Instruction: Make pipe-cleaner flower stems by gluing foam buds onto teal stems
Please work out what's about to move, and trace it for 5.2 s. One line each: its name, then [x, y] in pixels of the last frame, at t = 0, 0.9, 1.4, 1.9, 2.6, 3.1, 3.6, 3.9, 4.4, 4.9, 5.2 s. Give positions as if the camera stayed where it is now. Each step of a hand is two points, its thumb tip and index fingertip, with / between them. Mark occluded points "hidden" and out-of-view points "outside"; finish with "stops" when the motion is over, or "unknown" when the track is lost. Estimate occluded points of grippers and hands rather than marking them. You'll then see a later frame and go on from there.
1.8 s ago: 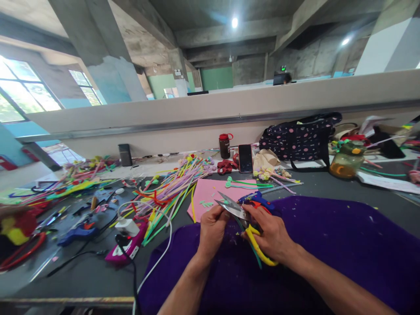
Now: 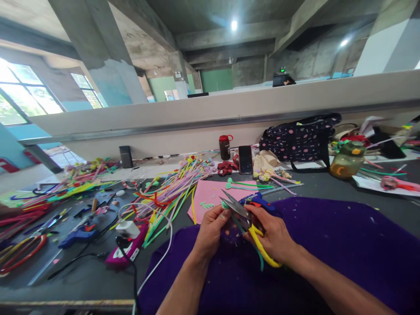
scissors with red and yellow handles: [250, 226] [297, 221] [298, 218] stops
teal pipe-cleaner stem with bud: [253, 245] [215, 246] [234, 252] [230, 250] [231, 250] [226, 240] [227, 253] [229, 254] [229, 255] [230, 254] [224, 262]
left hand: [231, 211]/[236, 215] [220, 226]/[231, 239] [244, 233]/[251, 245] [246, 231]/[251, 245] [248, 230]/[252, 244] [237, 222]/[238, 231] [244, 223]/[244, 233] [247, 224]/[246, 233] [247, 225]/[243, 233] [247, 225]/[243, 232] [245, 224]/[246, 233]
right hand: [248, 234]/[245, 209] [306, 230]/[294, 209] [267, 234]/[254, 215] [252, 239]/[241, 224] [250, 233]/[245, 226] [254, 233]/[244, 207] [252, 226]/[243, 212] [250, 223]/[246, 217] [249, 222]/[245, 221] [249, 225]/[242, 220] [256, 218]/[245, 208]

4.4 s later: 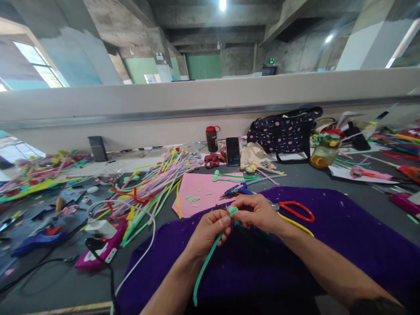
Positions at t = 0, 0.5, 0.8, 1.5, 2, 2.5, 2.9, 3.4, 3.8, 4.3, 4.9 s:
teal pipe-cleaner stem with bud: [213, 249] [213, 248] [208, 257] [209, 260] [210, 261] [211, 263] [214, 259] [226, 248] [232, 241] [241, 239] [242, 239]
left hand: [232, 218]/[228, 225] [231, 218]/[228, 225] [230, 217]/[231, 226] [233, 220]/[231, 228] [235, 223]/[231, 230] [236, 224]/[233, 229] [234, 223]/[239, 233] [227, 220]/[227, 222] [223, 215]/[221, 209] [223, 219]/[217, 219] [223, 222]/[219, 221]
right hand: [233, 215]/[229, 214] [234, 218]/[227, 213] [241, 211]/[230, 201] [235, 222]/[230, 216] [235, 227]/[229, 222] [235, 228]/[229, 222] [241, 224]/[234, 218] [234, 213]/[232, 214] [226, 221]/[231, 226] [231, 220]/[236, 224] [232, 221]/[238, 224]

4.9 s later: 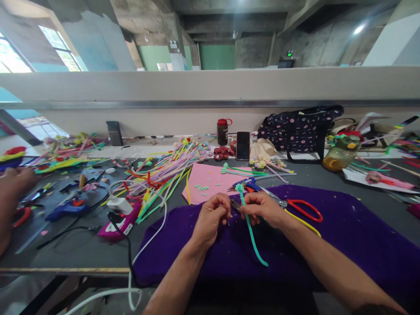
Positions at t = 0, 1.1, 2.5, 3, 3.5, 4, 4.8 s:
teal pipe-cleaner stem with bud: [250, 227] [247, 234] [205, 228] [207, 231] [209, 231] [214, 232] [233, 220]
small mint-green foam piece: hidden hidden hidden hidden [210, 186] [220, 194] [236, 191]
left hand: [233, 210]/[228, 209] [236, 209]/[237, 212] [201, 202]/[201, 208] [204, 205]/[206, 213] [206, 204]/[208, 210] [210, 198]/[213, 204] [235, 193]/[236, 200]
right hand: [241, 210]/[246, 214] [239, 224]/[241, 229] [219, 184]/[219, 184] [217, 185]/[214, 184] [211, 186]/[211, 188] [222, 196]/[222, 197] [240, 197]/[238, 198]

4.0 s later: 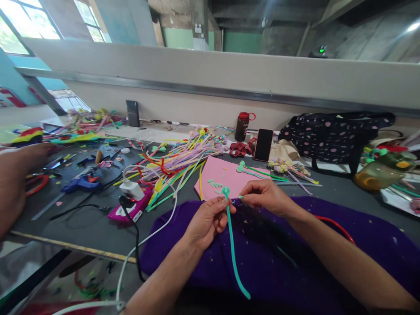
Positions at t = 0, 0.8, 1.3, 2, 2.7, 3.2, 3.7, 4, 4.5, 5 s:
scissors with red and yellow handles: [322, 222] [322, 222] [322, 222] [322, 222] [322, 222] [322, 222] [322, 222] [322, 222] [313, 223] [327, 224]
teal pipe-cleaner stem with bud: [232, 240] [254, 230] [252, 232] [250, 235] [245, 238] [246, 238] [244, 235] [235, 237] [238, 237] [238, 237]
small mint-green foam piece: [241, 197] [260, 196] [255, 196] [253, 199] [252, 202] [254, 203] [254, 204] hidden hidden hidden
left hand: [229, 200]/[232, 207] [259, 198]/[258, 207] [252, 198]/[252, 206] [252, 202]/[254, 211] [256, 203]/[249, 211] [257, 204]/[250, 210] [255, 205]/[250, 211] [244, 196]/[242, 206] [248, 199]/[245, 211] [248, 199]/[245, 211]
right hand: [244, 200]/[242, 200] [265, 204]/[262, 205] [258, 204]/[257, 202] [255, 204]/[255, 203] [256, 204]/[256, 208] [258, 204]/[259, 207] [262, 203]/[262, 206] [296, 178]/[297, 187] [297, 208]/[297, 205] [320, 221]/[318, 215]

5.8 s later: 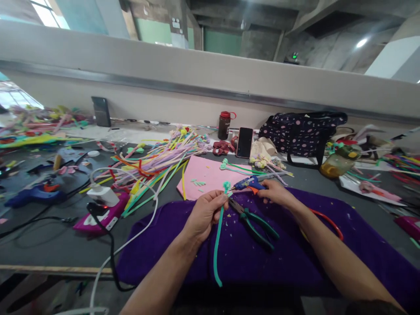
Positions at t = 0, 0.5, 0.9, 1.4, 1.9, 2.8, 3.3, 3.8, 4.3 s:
blue hot glue gun with orange trigger: [250, 183] [264, 168] [272, 173] [256, 201] [253, 203] [253, 203] [255, 203] [255, 203] [263, 182]
right hand: [259, 193]/[259, 192] [266, 182]/[263, 182] [269, 189]/[266, 195] [256, 215]/[251, 221] [254, 216]/[248, 213] [254, 217]/[251, 217] [255, 218]/[252, 216] [256, 218]/[251, 215] [262, 199]/[260, 202]

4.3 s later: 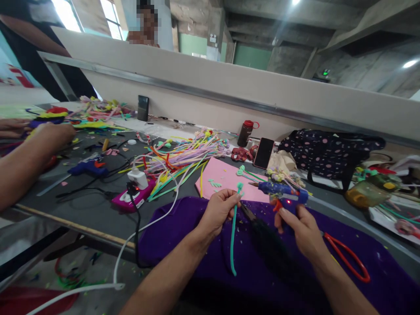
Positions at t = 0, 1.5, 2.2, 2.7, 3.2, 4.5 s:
teal pipe-cleaner stem with bud: [233, 228] [228, 246] [218, 248] [215, 249] [215, 249] [223, 238]
blue hot glue gun with orange trigger: [283, 192] [261, 193] stops
left hand: [242, 195]/[239, 203] [251, 210]/[246, 219] [253, 220]/[251, 226] [253, 222]/[252, 228] [252, 221]/[251, 227] [255, 210]/[249, 220]
right hand: [280, 210]/[277, 212] [259, 214]/[255, 214] [267, 209]/[266, 212] [265, 213]/[263, 215] [263, 213]/[262, 215] [258, 218]/[252, 198]

